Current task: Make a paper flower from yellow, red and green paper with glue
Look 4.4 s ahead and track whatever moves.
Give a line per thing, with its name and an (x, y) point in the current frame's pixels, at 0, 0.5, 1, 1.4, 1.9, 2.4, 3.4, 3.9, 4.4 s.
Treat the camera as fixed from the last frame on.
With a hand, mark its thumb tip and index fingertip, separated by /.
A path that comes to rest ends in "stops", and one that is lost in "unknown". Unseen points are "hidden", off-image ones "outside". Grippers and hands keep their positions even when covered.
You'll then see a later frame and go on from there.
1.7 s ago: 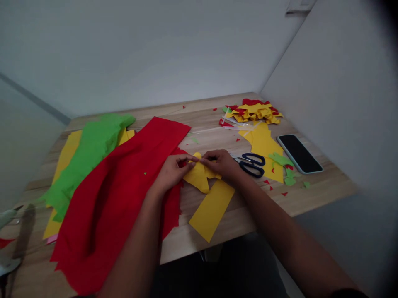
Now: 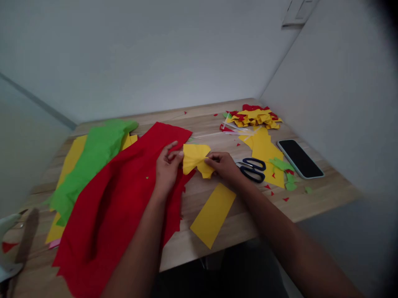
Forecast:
folded yellow paper flower: (198, 158) (198, 161) (199, 162) (201, 161) (198, 173) (197, 150) (193, 154) stops
left hand: (184, 153)/(179, 144) (184, 155)/(180, 146) (182, 162)/(181, 157) (190, 160)/(187, 153) (197, 163)/(195, 155) (189, 157)/(180, 143) (198, 163)/(197, 159) (195, 160)/(194, 156) (196, 161)/(196, 158)
right hand: (204, 160)/(206, 165) (209, 156)/(208, 160) (217, 159)/(208, 149) (211, 159)/(207, 155) (206, 170)/(196, 165) (204, 157)/(204, 146) (201, 162)/(199, 157) (200, 164)/(198, 157) (198, 167)/(195, 160)

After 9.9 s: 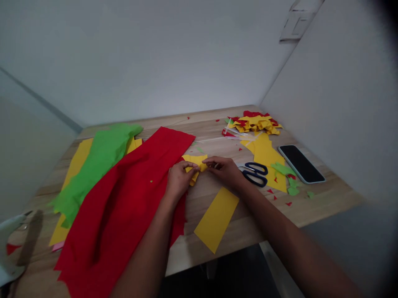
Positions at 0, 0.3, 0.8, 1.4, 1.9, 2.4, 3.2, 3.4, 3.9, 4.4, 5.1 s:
folded yellow paper flower: (196, 162) (196, 162) (197, 163) (199, 166) (201, 167) (202, 165) (203, 167) (203, 165) (202, 169) (203, 164) (205, 168)
left hand: (197, 168)/(197, 167) (195, 167)/(195, 167) (196, 168)/(196, 168) (190, 164)/(186, 156) (191, 165)/(192, 159) (202, 169)/(201, 164) (203, 170)/(203, 167) (201, 169)/(202, 168) (199, 165)/(201, 164) (201, 166)/(200, 162) (200, 166)/(201, 166)
right hand: (209, 169)/(201, 163) (210, 170)/(200, 170) (207, 171)/(201, 171) (215, 158)/(212, 157) (210, 163)/(205, 158) (209, 164)/(206, 160) (206, 166)/(204, 165) (207, 167)/(202, 161) (207, 166)/(205, 163) (209, 163)/(206, 161) (206, 163)/(206, 165)

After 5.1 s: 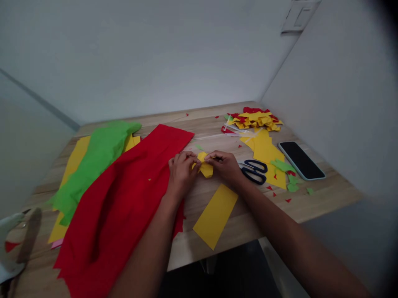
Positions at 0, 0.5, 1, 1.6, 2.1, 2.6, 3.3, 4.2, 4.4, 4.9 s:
folded yellow paper flower: (204, 166) (205, 165) (205, 167) (206, 167) (205, 168) (206, 170) (197, 157) (199, 165) (199, 164) (209, 139)
left hand: (198, 164)/(199, 163) (199, 165)/(200, 164) (197, 164)/(197, 157) (199, 167)/(198, 158) (198, 164)/(200, 160) (202, 167)/(202, 165) (190, 159)/(191, 152) (186, 164)/(186, 162) (186, 163)/(186, 163) (197, 141)/(195, 141)
right hand: (205, 160)/(204, 162) (203, 161)/(204, 163) (213, 150)/(208, 151) (209, 160)/(207, 149) (207, 164)/(202, 158) (206, 163)/(205, 163) (207, 161)/(206, 152) (212, 164)/(209, 162) (214, 161)/(211, 160) (226, 138)/(223, 137)

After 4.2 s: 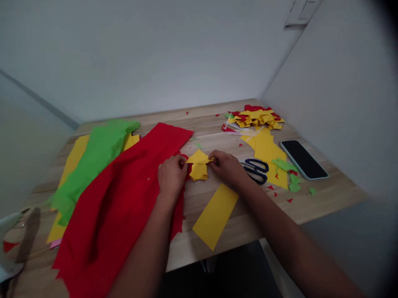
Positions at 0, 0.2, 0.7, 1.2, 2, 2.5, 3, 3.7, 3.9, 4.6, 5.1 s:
folded yellow paper flower: (198, 164) (199, 163) (209, 137) (210, 144) (207, 144) (207, 139) (199, 141) (198, 144) (196, 143) (196, 139) (198, 152)
left hand: (186, 163)/(186, 162) (186, 162)/(185, 162) (197, 140)/(194, 139) (192, 140)/(194, 134) (201, 156)/(206, 150) (198, 151)/(203, 150) (195, 136)/(207, 141) (196, 143)/(207, 142) (196, 143)/(205, 144) (191, 136)/(204, 132) (183, 135)/(191, 131)
right hand: (212, 163)/(209, 161) (214, 160)/(211, 159) (226, 137)/(223, 136) (235, 132)/(228, 130) (220, 157)/(210, 148) (217, 150)/(212, 145) (215, 155)/(208, 152) (216, 149)/(211, 145) (214, 147)/(211, 148) (205, 157)/(204, 145) (216, 147)/(214, 141)

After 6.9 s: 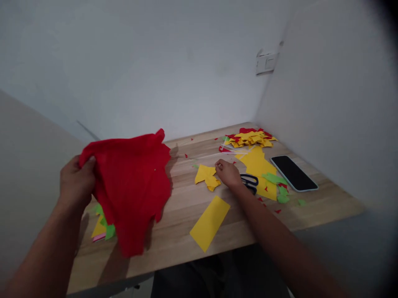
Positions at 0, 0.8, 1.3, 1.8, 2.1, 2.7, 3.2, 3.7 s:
large red paper sheet: (131, 184) (143, 195) (140, 201) (136, 224) (139, 226) (137, 227) (147, 212) (151, 206)
dark-handled scissors: (248, 182) (248, 182) (238, 183) (243, 213) outside outside outside outside
left hand: (93, 162)/(93, 165) (123, 186)/(106, 179) (143, 242)/(149, 237) (156, 269)/(160, 255) (156, 292)/(166, 282) (166, 261)/(175, 280) (179, 262)/(180, 285) (179, 266)/(177, 297)
right hand: (217, 167)/(215, 167) (225, 166)/(223, 165) (243, 195)/(239, 181) (254, 219)/(238, 212) outside outside outside outside

